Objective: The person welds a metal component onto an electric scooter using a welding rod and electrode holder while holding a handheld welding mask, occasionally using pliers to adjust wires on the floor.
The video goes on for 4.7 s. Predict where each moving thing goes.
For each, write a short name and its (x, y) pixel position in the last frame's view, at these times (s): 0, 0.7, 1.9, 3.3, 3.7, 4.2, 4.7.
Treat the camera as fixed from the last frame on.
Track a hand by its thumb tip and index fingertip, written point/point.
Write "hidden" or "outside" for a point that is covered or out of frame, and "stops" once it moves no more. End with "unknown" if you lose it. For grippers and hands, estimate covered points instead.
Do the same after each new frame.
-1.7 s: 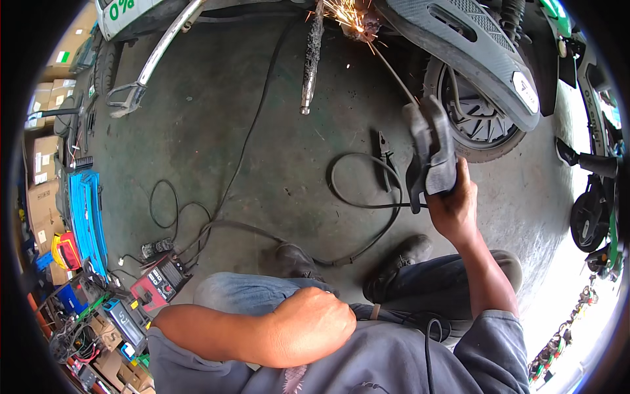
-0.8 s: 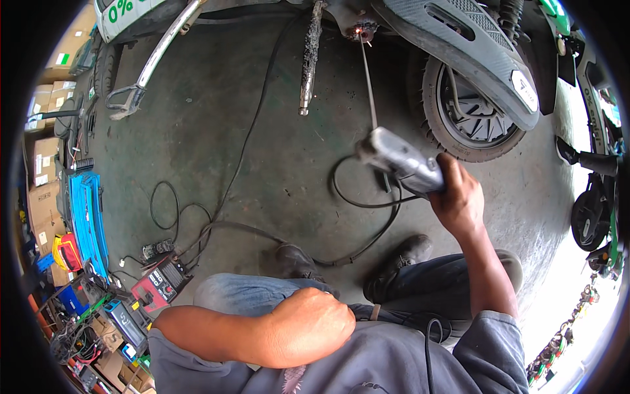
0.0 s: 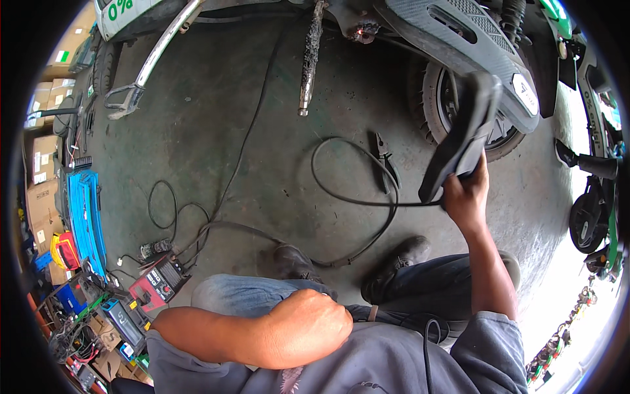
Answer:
black electrode holder with welding rod: (463, 138) (469, 179) (436, 227) (388, 230) (413, 220) (401, 214) (410, 228)
left hand: (344, 340)/(323, 325) (339, 341)/(322, 328) (337, 345)/(320, 333) (334, 350)/(319, 336) stops
right hand: (444, 164)/(457, 145) (450, 203)/(451, 195) (421, 252)/(415, 237) (381, 257)/(385, 227) (388, 244)/(395, 226) (389, 248)/(397, 210) (393, 247)/(390, 231)

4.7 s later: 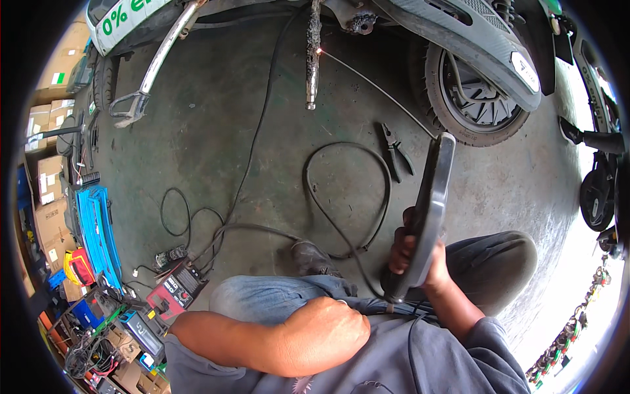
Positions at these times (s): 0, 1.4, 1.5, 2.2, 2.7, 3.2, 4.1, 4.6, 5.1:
black electrode holder with welding rod: (427, 212) (204, 187) (172, 202) (169, 243) (173, 244) (184, 231) (228, 188) (215, 197) (271, 201)
dark-handled pliers: (394, 150) (388, 152) (392, 142) (455, 132) (460, 129) (430, 139) (395, 140) (411, 149) (412, 146)
left hand: (359, 341)/(342, 330) (247, 230)/(219, 186) (218, 242)/(189, 195) (209, 264)/(180, 219) (210, 265)/(182, 220) (210, 258)/(173, 213) (236, 223)/(211, 185) (247, 237)/(244, 190) (332, 255)/(314, 202)
right hand: (412, 233)/(407, 216) (396, 172)/(402, 165) (391, 174)/(390, 163) (446, 228)/(423, 165) (453, 223)/(433, 162) (416, 211)/(401, 156) (378, 162)/(393, 167) (379, 169)/(398, 148) (328, 291)/(321, 241)

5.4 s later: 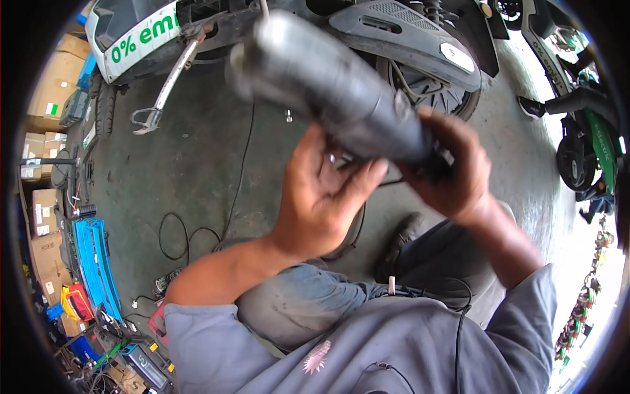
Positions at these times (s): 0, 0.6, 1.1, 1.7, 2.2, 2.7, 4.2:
black electrode holder with welding rod: (340, 98) (480, 146) (496, 137) (409, 126) (397, 127) (412, 122) (406, 134)
black welding cable: (358, 229) (358, 229) (384, 193) (342, 226) (349, 218) stops
left hand: (378, 167)/(364, 121) (388, 191)/(385, 151) (386, 220)/(373, 210) (347, 242)/(342, 234) (351, 229)/(341, 230) (353, 231)/(340, 231) (354, 237)/(338, 233)
right hand: (397, 168)/(413, 104) (482, 181)/(463, 144) (492, 174)/(479, 139) (400, 166)/(414, 128) (390, 168)/(408, 124) (407, 158)/(409, 129) (414, 160)/(402, 146)

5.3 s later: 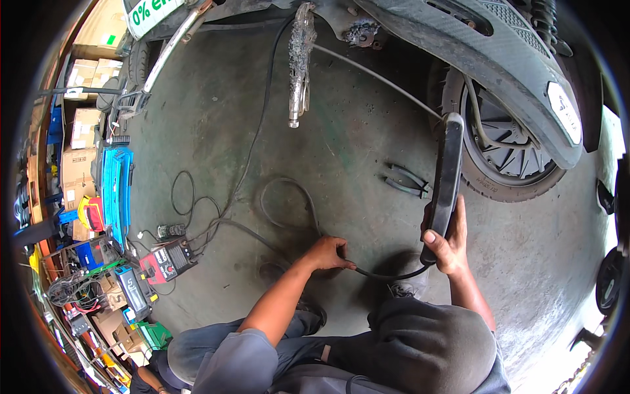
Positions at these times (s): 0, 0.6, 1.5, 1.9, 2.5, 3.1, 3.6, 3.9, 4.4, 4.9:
black electrode holder with welding rod: (445, 185) (448, 199) (441, 198) (450, 205) (443, 185) (441, 195) (437, 202) (432, 204) (448, 195) (443, 205)
right hand: (424, 234)/(443, 190) (437, 244)/(437, 207) (421, 250)/(435, 204) (426, 255)/(441, 211) (421, 240)/(440, 192) (419, 250)/(439, 201) (418, 254)/(436, 208) (425, 249)/(431, 213) (424, 247)/(447, 200) (420, 254)/(442, 208)

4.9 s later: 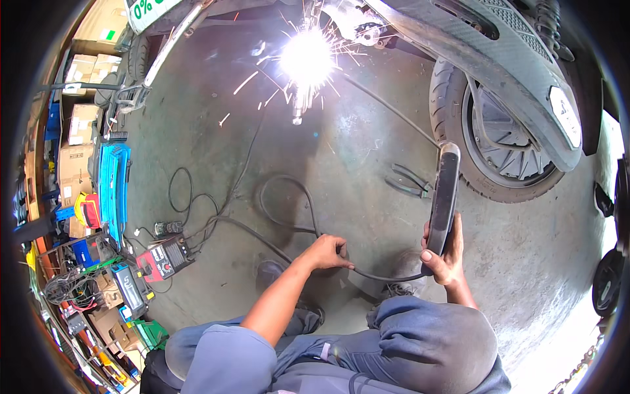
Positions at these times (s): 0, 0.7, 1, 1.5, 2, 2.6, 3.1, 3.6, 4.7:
black electrode holder with welding rod: (443, 205) (438, 200) (434, 202) (451, 194) (437, 213) (433, 202) (438, 211) (434, 196) (428, 211)
right hand: (420, 253)/(442, 208) (419, 249)/(444, 205) (418, 254)/(433, 209) (423, 240)/(456, 196) (414, 256)/(444, 211) (412, 248)/(444, 202) (414, 254)/(444, 210) (411, 245)/(444, 198) (411, 248)/(448, 207)

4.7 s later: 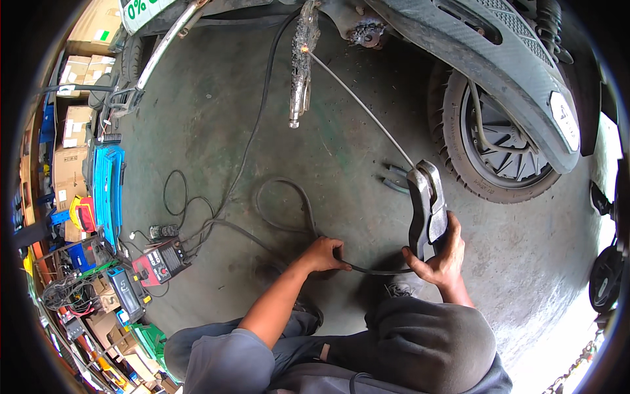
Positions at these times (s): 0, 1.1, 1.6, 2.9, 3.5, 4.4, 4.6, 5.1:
black electrode holder with welding rod: (427, 214) (441, 205) (427, 213) (435, 201) (438, 198) (429, 213) (429, 217) (433, 200)
right hand: (410, 250)/(447, 209) (426, 256)/(437, 214) (412, 263)/(438, 215) (415, 250)/(447, 204) (416, 246)/(449, 200) (410, 261)/(442, 215) (412, 263)/(442, 217) (412, 249)/(445, 202)

